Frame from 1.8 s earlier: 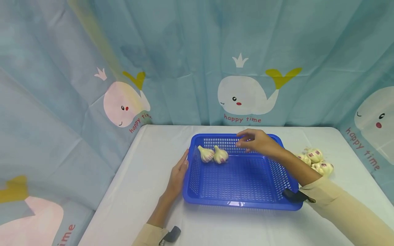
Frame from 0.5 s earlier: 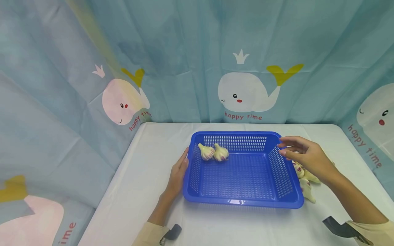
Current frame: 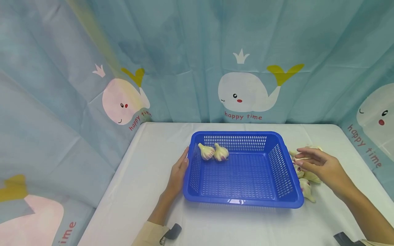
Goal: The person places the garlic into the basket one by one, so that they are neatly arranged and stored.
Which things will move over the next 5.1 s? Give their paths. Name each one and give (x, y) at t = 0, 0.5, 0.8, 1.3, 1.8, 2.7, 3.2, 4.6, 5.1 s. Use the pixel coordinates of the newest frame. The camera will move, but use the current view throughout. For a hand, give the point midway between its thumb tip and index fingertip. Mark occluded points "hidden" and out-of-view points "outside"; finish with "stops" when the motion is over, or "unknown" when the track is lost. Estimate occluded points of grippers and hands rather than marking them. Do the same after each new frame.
white garlic bulb with purple streaks: (306, 188) (306, 188) (306, 188) (305, 186) (305, 187) (312, 185) (318, 176) (314, 161) (308, 151)
right hand: (297, 157) (303, 170) (303, 176) (299, 182) (297, 186) (307, 182) (315, 173) (315, 158) (309, 151)

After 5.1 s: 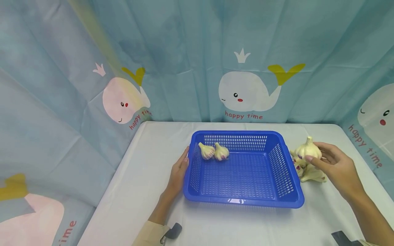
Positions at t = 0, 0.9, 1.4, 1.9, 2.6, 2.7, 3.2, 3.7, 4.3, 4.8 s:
white garlic bulb with purple streaks: (308, 151) (301, 140) (292, 133) (287, 127) (273, 123) (272, 123) (264, 124) (255, 126) (248, 131) (242, 139)
right hand: (310, 151) (302, 140) (292, 133) (287, 127) (274, 123) (273, 123) (264, 123) (254, 125) (246, 132) (239, 138)

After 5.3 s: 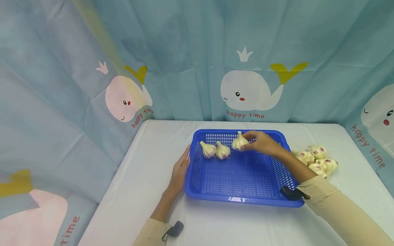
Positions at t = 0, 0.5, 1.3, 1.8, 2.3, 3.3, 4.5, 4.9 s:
white garlic bulb with purple streaks: (240, 143) (238, 147) (238, 151) stops
right hand: (238, 143) (235, 147) (236, 151) (236, 150) (237, 147) (249, 136) (287, 143) (297, 149)

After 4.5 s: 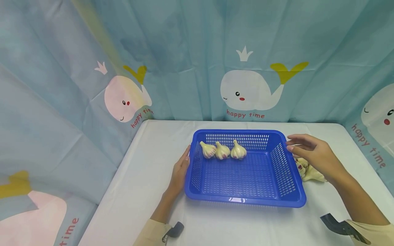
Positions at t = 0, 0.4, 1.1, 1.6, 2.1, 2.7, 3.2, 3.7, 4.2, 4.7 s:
white garlic bulb with purple streaks: (301, 168) (301, 168) (301, 168) (301, 168) (301, 168) (301, 168) (301, 168) (301, 164) (306, 159) (311, 152)
right hand: (288, 143) (297, 149) (300, 157) (296, 160) (295, 164) (293, 166) (294, 167) (299, 164) (305, 161) (310, 152)

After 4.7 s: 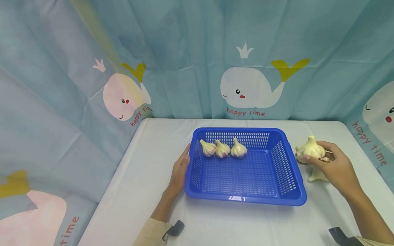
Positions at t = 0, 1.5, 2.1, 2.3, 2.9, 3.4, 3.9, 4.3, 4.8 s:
white garlic bulb with purple streaks: (312, 150) (300, 126) (292, 119) (290, 117) (282, 114) (272, 116) (265, 120) (259, 124) (255, 130)
right hand: (311, 150) (299, 126) (291, 118) (289, 116) (281, 113) (271, 115) (263, 119) (256, 123) (252, 130)

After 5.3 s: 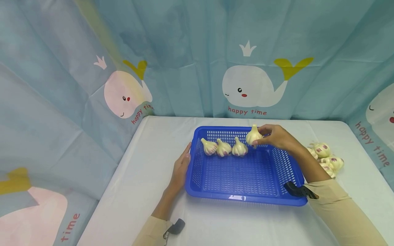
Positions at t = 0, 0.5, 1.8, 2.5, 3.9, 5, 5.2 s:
white garlic bulb with purple streaks: (254, 137) (253, 141) (255, 148) stops
right hand: (251, 138) (252, 142) (254, 148) (255, 147) (269, 133) (300, 147) (306, 151)

